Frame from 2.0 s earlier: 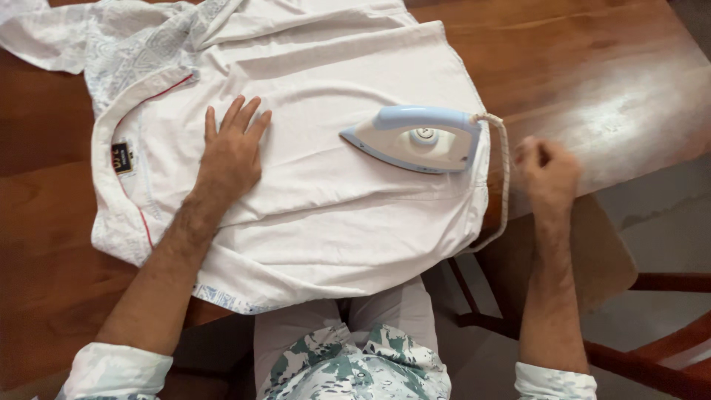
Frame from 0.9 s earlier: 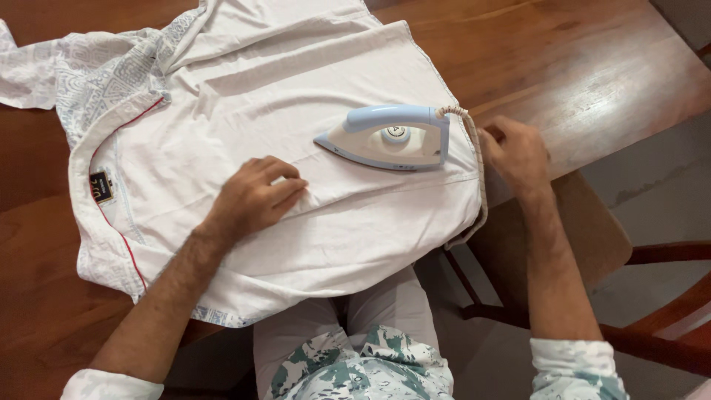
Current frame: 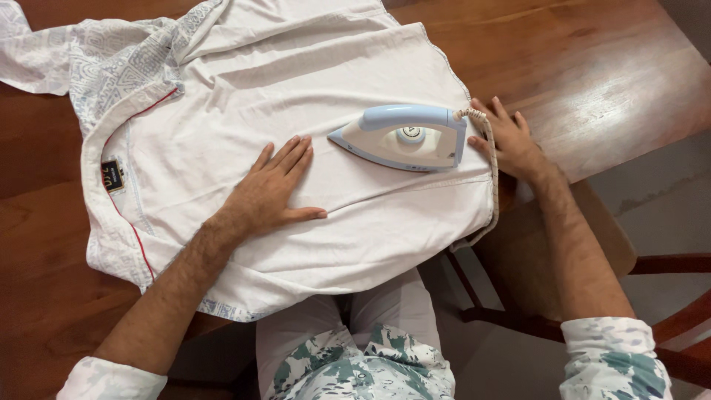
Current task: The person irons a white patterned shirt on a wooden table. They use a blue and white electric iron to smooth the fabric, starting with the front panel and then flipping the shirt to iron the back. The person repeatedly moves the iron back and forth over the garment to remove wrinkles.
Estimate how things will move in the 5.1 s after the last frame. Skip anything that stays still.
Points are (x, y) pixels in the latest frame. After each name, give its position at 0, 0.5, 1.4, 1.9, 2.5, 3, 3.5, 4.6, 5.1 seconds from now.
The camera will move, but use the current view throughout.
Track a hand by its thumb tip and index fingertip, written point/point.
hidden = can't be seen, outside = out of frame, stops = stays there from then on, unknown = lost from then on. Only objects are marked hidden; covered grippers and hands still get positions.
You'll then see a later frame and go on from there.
blue and white electric iron: (404, 137) (395, 145) (450, 147) (382, 148) (335, 156) (385, 113) (446, 104) (323, 120) (426, 79)
left hand: (325, 216)/(308, 147) (278, 168)/(258, 126) (255, 161)/(228, 125) (249, 158)/(230, 123) (261, 160)/(231, 127) (260, 161)/(227, 127) (259, 162)/(227, 126) (257, 163)/(221, 129) (257, 163)/(221, 128)
right hand: (471, 141)/(471, 112) (380, 148)/(385, 113) (459, 140)/(454, 116) (390, 136)/(377, 111) (338, 150)/(318, 120) (389, 107)/(381, 76) (458, 95)/(459, 66) (316, 113)/(310, 76) (422, 67)/(432, 34)

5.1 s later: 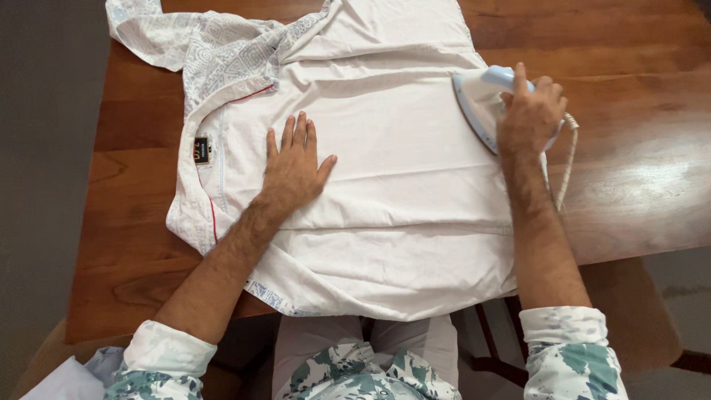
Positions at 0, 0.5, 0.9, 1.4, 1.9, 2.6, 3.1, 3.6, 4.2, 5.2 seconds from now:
blue and white electric iron: (500, 109) (465, 119) (407, 137) (390, 171) (431, 184) (513, 173) (452, 179) (388, 177) (409, 130) (436, 124)
left hand: (333, 159)/(307, 122) (332, 159)/(306, 122) (325, 150)/(310, 122) (314, 151)/(309, 121) (315, 150)/(308, 119) (314, 150)/(307, 119) (316, 150)/(317, 124) (320, 149)/(317, 122) (314, 147)/(307, 117) (317, 143)/(311, 115)
right hand: (504, 97)/(521, 67) (471, 106)/(477, 78) (413, 127)/(410, 98) (398, 166)/(387, 139) (440, 177)/(436, 147) (527, 164)/(535, 142) (464, 172)/(461, 143) (398, 170)/(389, 139) (417, 122)/(419, 91) (511, 257)/(520, 258)

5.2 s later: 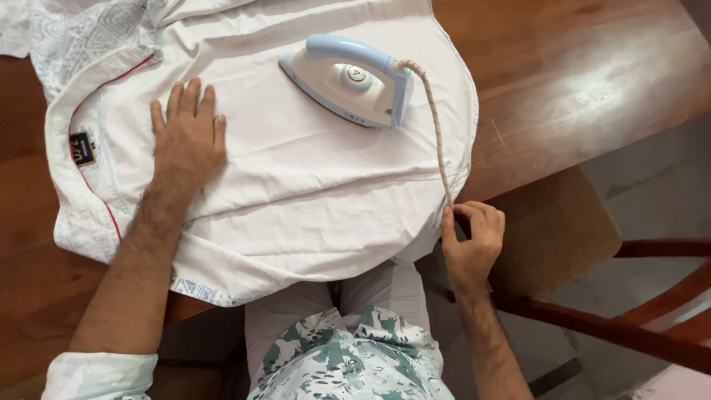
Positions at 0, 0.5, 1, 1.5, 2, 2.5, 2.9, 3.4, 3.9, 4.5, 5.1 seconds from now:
white patterned shirt: (267, 122) (278, 122) (276, 120) (267, 125) (268, 126) (277, 129) (282, 125) (282, 121) (282, 116) (267, 133) (267, 133)
left hand: (222, 121)/(208, 88) (226, 117)/(215, 84) (226, 116)/(214, 83) (221, 117)/(208, 83) (216, 123)/(203, 90) (313, 136)/(334, 117) (454, 120)/(461, 111) (461, 65)/(463, 66) (491, 94)/(497, 84) (262, 71)/(252, 27) (224, 113)/(195, 75)
right hand: (446, 210)/(455, 209) (456, 209)/(468, 207) (402, 213)/(410, 206) (437, 195)/(448, 179) (477, 185)/(486, 183) (447, 171)/(449, 149) (447, 183)/(468, 157) (476, 185)/(487, 162) (485, 175)/(495, 162) (405, 109)/(410, 79) (422, 92)/(432, 65)

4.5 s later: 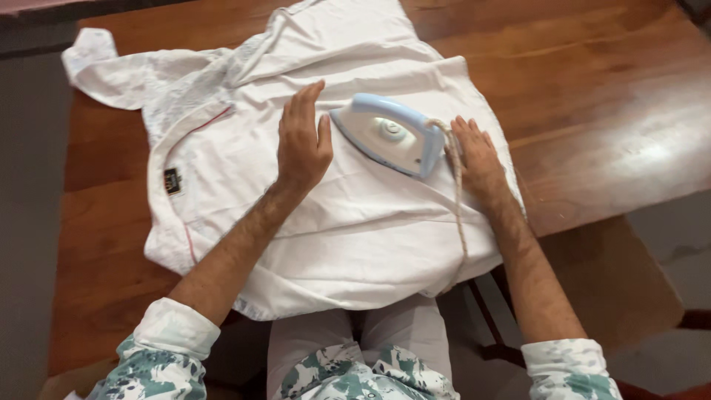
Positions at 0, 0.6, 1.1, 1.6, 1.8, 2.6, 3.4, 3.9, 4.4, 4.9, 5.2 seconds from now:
blue and white electric iron: (389, 134) (389, 134) (388, 143) (365, 147) (333, 162) (394, 119) (442, 117) (360, 151) (352, 176) (360, 178) (372, 175)
left hand: (328, 119)/(323, 85) (290, 153)/(269, 122) (245, 123)/(257, 111) (216, 115)/(249, 105) (237, 119)/(255, 110) (280, 156)/(257, 126) (279, 154)/(257, 126) (280, 153)/(260, 126) (275, 161)/(266, 135) (296, 222)/(288, 171) (292, 231)/(283, 174)
right hand: (449, 151)/(454, 124) (465, 136)/(475, 112) (377, 134)/(388, 104) (362, 141)/(356, 116) (329, 154)/(322, 128) (390, 105)/(392, 80) (441, 98)/(446, 77) (358, 141)/(352, 118) (353, 168)/(342, 145) (362, 170)/(352, 147) (378, 166)/(367, 142)

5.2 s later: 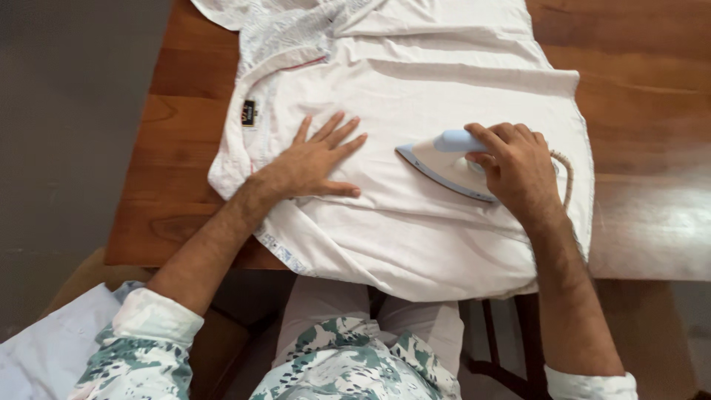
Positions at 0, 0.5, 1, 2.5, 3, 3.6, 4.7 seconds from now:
blue and white electric iron: (455, 163) (505, 174) (526, 177) (529, 201) (538, 202) (472, 192) (451, 174)
left hand: (358, 196)/(362, 137) (357, 198)/(362, 138) (458, 258)/(474, 240) (463, 309)/(490, 266) (394, 197)/(402, 143) (353, 149)/(352, 114) (300, 250)/(302, 247)
right hand: (470, 157)/(468, 129) (518, 169)/(519, 140) (540, 172)/(543, 145) (546, 200)/(546, 169) (556, 199)/(561, 167) (487, 189)/(490, 160) (463, 167)/(469, 137)

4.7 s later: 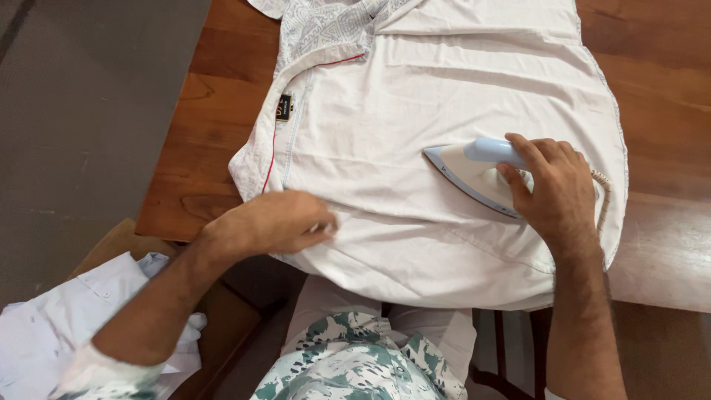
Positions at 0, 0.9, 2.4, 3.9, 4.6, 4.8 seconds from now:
blue and white electric iron: (487, 174) (443, 165) (590, 140) (566, 123) (449, 142) (453, 151)
left hand: (327, 237)/(329, 234) (377, 117)/(355, 81) (369, 116)/(354, 76) (368, 115)/(353, 76) (365, 113)/(354, 75) (385, 105)/(394, 81)
right hand: (500, 168)/(510, 137) (453, 159)/(459, 127) (601, 125)/(623, 106) (581, 111)/(604, 83) (448, 126)/(465, 97) (461, 134)/(487, 100)

